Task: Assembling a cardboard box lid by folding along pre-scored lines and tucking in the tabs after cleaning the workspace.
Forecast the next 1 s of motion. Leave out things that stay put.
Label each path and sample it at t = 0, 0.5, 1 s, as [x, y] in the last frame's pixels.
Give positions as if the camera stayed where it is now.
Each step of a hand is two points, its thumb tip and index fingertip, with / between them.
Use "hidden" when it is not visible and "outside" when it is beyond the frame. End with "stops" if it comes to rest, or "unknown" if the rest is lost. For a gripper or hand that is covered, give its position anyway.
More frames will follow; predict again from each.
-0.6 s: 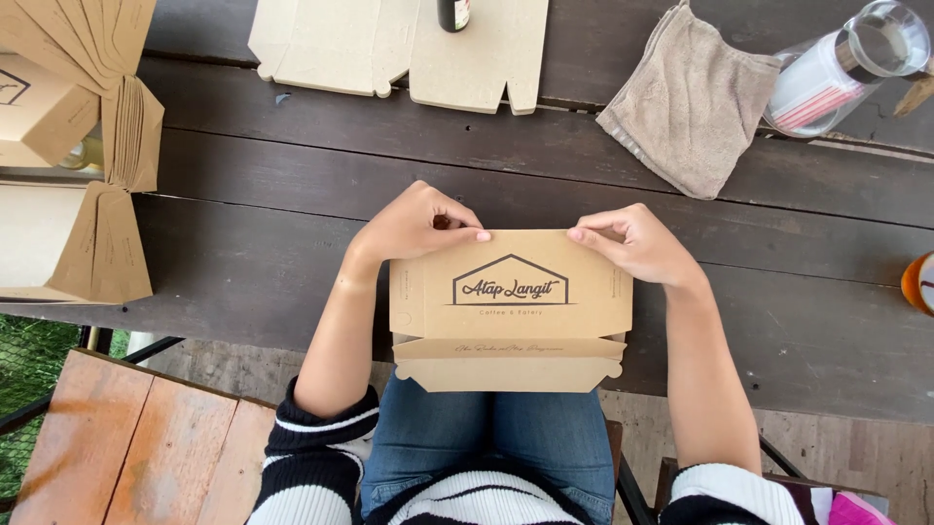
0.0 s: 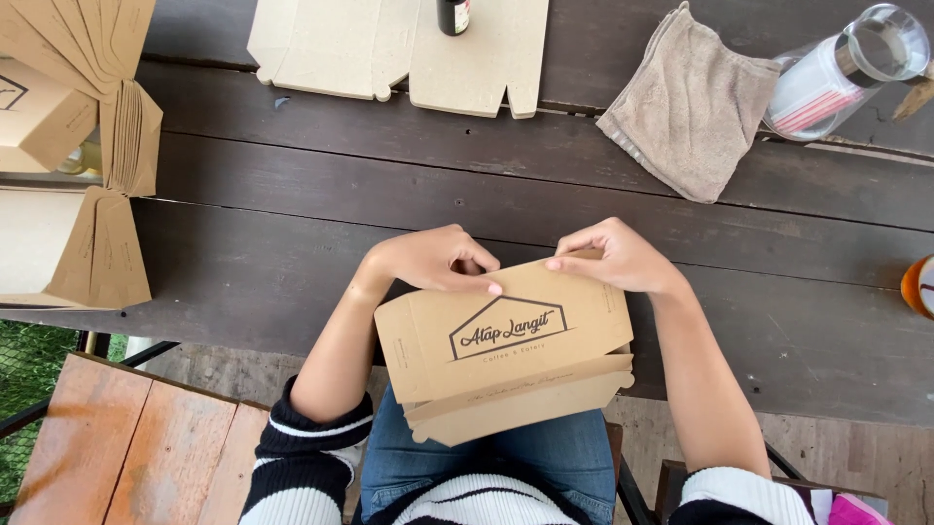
brown cardboard box with Atap Langit logo: [506, 343] [511, 337] [510, 316]
left hand: [494, 287]/[496, 299] [497, 274]/[485, 290] [501, 251]/[516, 267]
right hand: [549, 266]/[558, 282] [572, 243]/[586, 267] [617, 192]/[597, 190]

